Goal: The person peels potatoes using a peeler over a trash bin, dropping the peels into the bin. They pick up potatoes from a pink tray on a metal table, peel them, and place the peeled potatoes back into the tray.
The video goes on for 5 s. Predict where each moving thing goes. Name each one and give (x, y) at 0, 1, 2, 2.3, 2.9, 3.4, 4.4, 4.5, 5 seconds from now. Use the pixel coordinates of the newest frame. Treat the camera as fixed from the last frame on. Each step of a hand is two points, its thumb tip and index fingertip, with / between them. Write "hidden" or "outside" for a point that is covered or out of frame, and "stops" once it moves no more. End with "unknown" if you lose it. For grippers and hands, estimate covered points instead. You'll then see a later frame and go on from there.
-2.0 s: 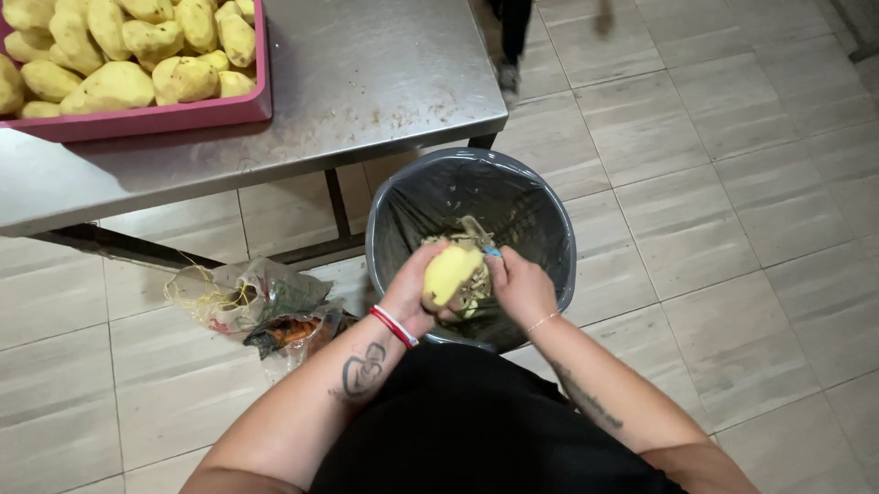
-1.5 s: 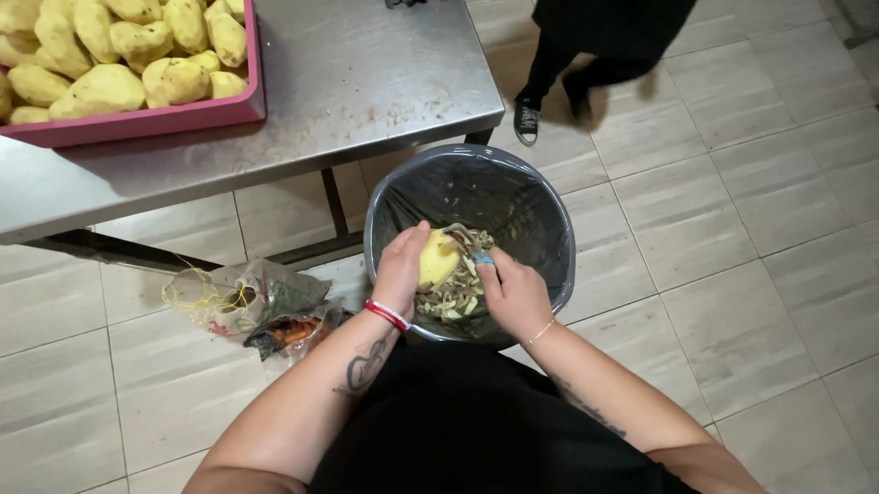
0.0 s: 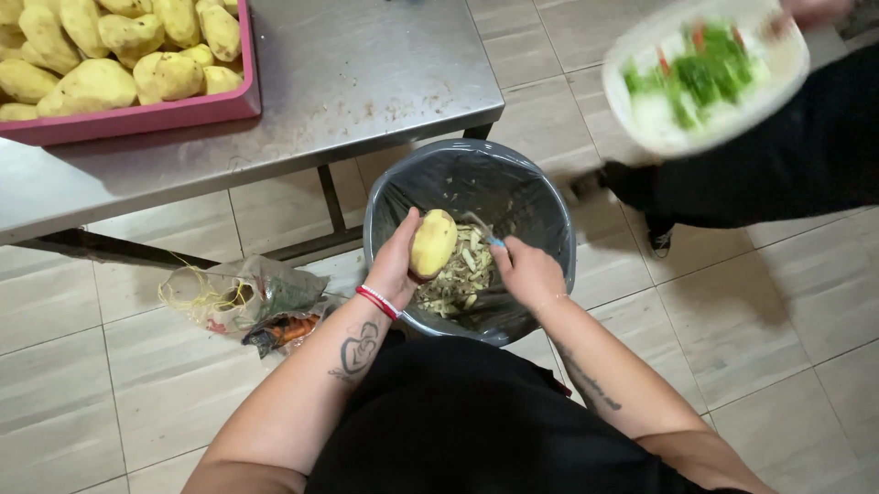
partly peeled potato: (433, 244) (420, 251) (431, 264) (429, 258) (438, 262) (427, 250) (431, 251) (437, 254) (435, 257)
blue-handled metal peeler: (488, 236) (450, 252) (474, 242) (465, 248) (474, 237) (462, 251) (469, 265) (475, 248) (455, 278)
left hand: (418, 211)/(436, 223) (424, 218)/(428, 233) (435, 230)/(433, 236) (431, 224)/(428, 234) (438, 234)/(437, 239) (425, 219)/(427, 225) (430, 215)/(431, 229) (434, 217)/(440, 235) (424, 229)/(435, 248)
right hand: (495, 250)/(508, 263) (461, 264)/(473, 271) (480, 253)/(488, 267) (475, 261)/(476, 270) (479, 249)/(484, 263) (468, 261)/(475, 277) (477, 278)/(486, 281) (482, 261)/(489, 267) (468, 289)/(478, 287)

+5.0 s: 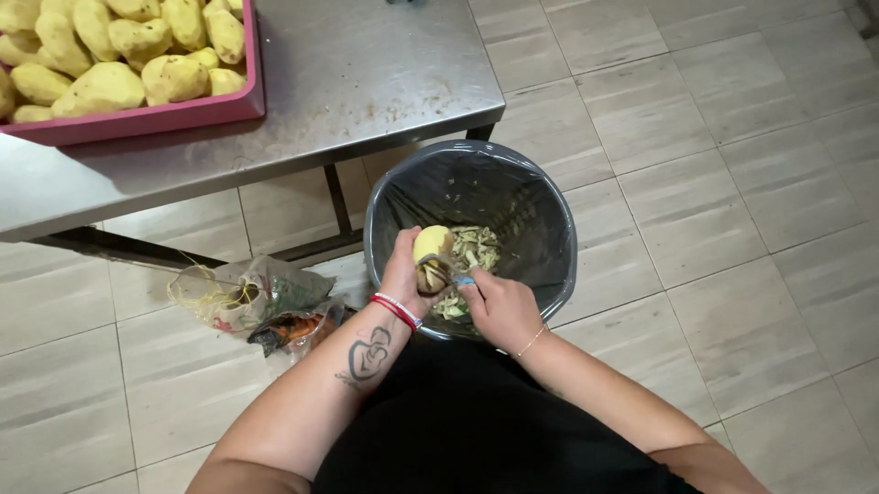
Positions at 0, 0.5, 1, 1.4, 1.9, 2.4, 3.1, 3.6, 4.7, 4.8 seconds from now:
partly peeled potato: (433, 257) (432, 266) (432, 257) (438, 254) (446, 268) (444, 253) (436, 257) (446, 263) (415, 253) (412, 251)
blue-handled metal peeler: (452, 277) (481, 238) (458, 268) (481, 263) (498, 242) (466, 273) (511, 232) (513, 220) (433, 268) (431, 266)
left hand: (421, 228)/(433, 247) (425, 233)/(442, 254) (424, 221)/(442, 245) (425, 220)/(446, 241) (439, 231)/(458, 251) (432, 218)/(452, 235) (431, 225)/(441, 239) (430, 229)/(446, 248) (408, 221)/(421, 248) (404, 220)/(418, 247)
right hand: (464, 288)/(475, 286) (486, 247)/(502, 263) (468, 282)/(474, 281) (490, 275)/(487, 279) (502, 252)/(517, 266) (478, 287)/(478, 291) (515, 246)/(523, 262) (513, 235)/(512, 251) (446, 277)/(465, 286) (445, 276)/(462, 286)

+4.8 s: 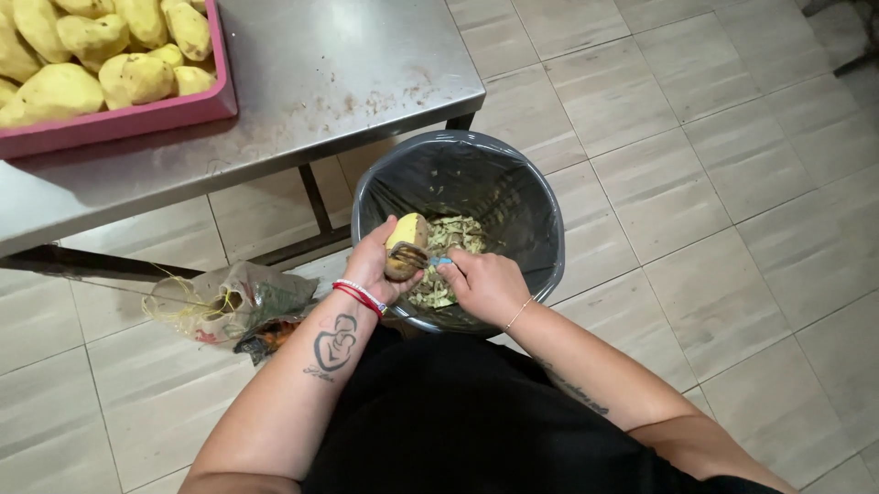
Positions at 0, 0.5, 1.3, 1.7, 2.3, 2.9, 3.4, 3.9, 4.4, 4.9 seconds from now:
partly peeled potato: (405, 246) (400, 236) (411, 226) (418, 229) (408, 227) (403, 237) (405, 228) (399, 225) (398, 233) (372, 228)
blue-handled metal peeler: (429, 259) (421, 246) (489, 226) (474, 221) (478, 246) (475, 230) (442, 225) (472, 233) (433, 227) (478, 234)
left hand: (396, 215)/(411, 241) (389, 205)/(406, 230) (412, 190)/(420, 220) (423, 196)/(428, 222) (419, 194)/(430, 215) (405, 198)/(417, 221) (409, 193)/(419, 210) (403, 192)/(415, 211) (391, 197)/(410, 208) (382, 184)/(401, 222)
right hand: (443, 268)/(461, 276) (434, 256)/(448, 267) (488, 241)/(485, 256) (471, 233)/(470, 250) (476, 256)/(481, 280) (473, 243)/(485, 264) (445, 237)/(458, 254) (469, 245)/(473, 268) (438, 239)/(451, 257) (475, 246)/(481, 271)

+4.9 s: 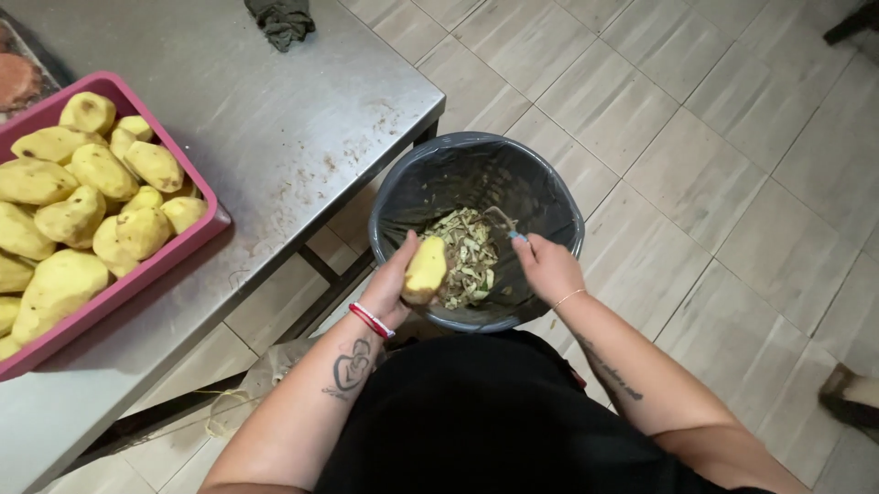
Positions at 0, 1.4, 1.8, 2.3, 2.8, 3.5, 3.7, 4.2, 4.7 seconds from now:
partly peeled potato: (424, 270) (447, 263) (434, 257) (447, 265) (449, 261) (424, 242) (429, 246) (443, 265) (427, 253)
blue-handled metal peeler: (510, 229) (502, 237) (491, 233) (504, 230) (502, 236) (492, 235) (474, 239) (483, 239) (451, 267)
left hand: (416, 228)/(446, 253) (445, 225)/(456, 247) (426, 227)/(436, 238) (442, 232)/(454, 238) (463, 282)/(441, 223) (438, 234)/(420, 215) (412, 223)/(414, 221) (431, 240)/(448, 240) (414, 226)/(432, 234)
right hand: (514, 242)/(527, 260) (508, 249)/(519, 261) (495, 246)/(510, 260) (508, 243)/(522, 259) (510, 246)/(516, 253) (493, 252)/(493, 263) (448, 269)/(468, 274) (461, 281)/(482, 249) (463, 276)/(480, 281)

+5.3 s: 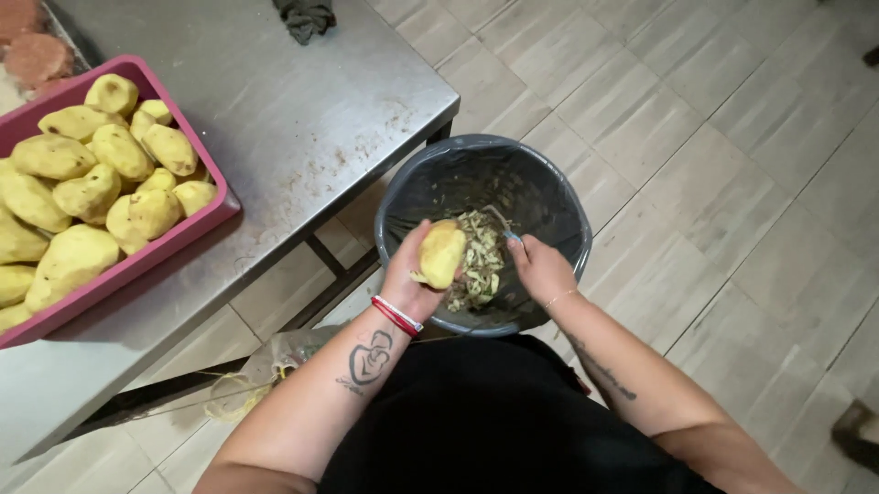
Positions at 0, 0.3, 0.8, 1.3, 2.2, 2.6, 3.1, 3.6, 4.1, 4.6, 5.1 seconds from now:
partly peeled potato: (441, 254) (443, 237) (459, 251) (480, 264) (474, 265) (486, 264) (472, 263) (478, 264) (479, 276) (460, 285) (452, 291)
blue-handled metal peeler: (505, 231) (471, 242) (490, 239) (503, 227) (507, 248) (511, 225) (517, 220) (515, 230) (506, 247) (485, 254) (471, 259)
left hand: (433, 221)/(449, 224) (441, 221)/(421, 223) (444, 222)/(443, 229) (468, 236)/(476, 237) (460, 235)/(480, 249) (476, 234)/(495, 242) (450, 245)/(475, 241) (464, 240)/(478, 246) (469, 241)/(478, 255) (445, 259)/(454, 264) (437, 269)/(435, 264)
right hand: (511, 242)/(519, 257) (459, 271)/(472, 256) (502, 249)/(509, 252) (512, 236)/(524, 246) (516, 257)/(522, 257) (521, 232)/(536, 239) (527, 231)/(534, 242) (522, 236)/(518, 251) (521, 251)/(527, 254) (502, 260)/(511, 267) (487, 265)/(495, 278)

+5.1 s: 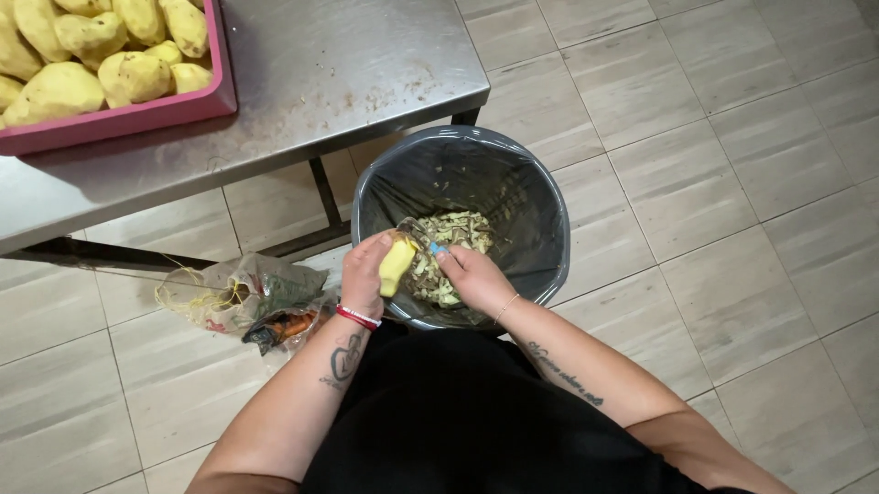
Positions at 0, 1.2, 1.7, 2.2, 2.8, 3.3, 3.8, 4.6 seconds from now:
partly peeled potato: (397, 265) (406, 252) (418, 251) (413, 270) (437, 263) (440, 263) (423, 258) (422, 248)
blue-handled metal peeler: (427, 242) (477, 237) (446, 252) (482, 253) (483, 248) (486, 253) (472, 254) (481, 244)
left hand: (389, 237)/(393, 233) (418, 231)/(415, 227) (441, 271)/(421, 233) (433, 298)/(422, 249) (441, 290)/(423, 206) (442, 290)/(432, 205) (434, 265)/(448, 232) (425, 256)/(434, 228)
right hand: (439, 254)/(444, 270) (482, 248)/(498, 256) (459, 262)/(469, 266) (492, 265)/(498, 278) (487, 259)/(495, 273) (491, 262)/(502, 277) (480, 255)/(482, 282) (485, 253)/(479, 274)

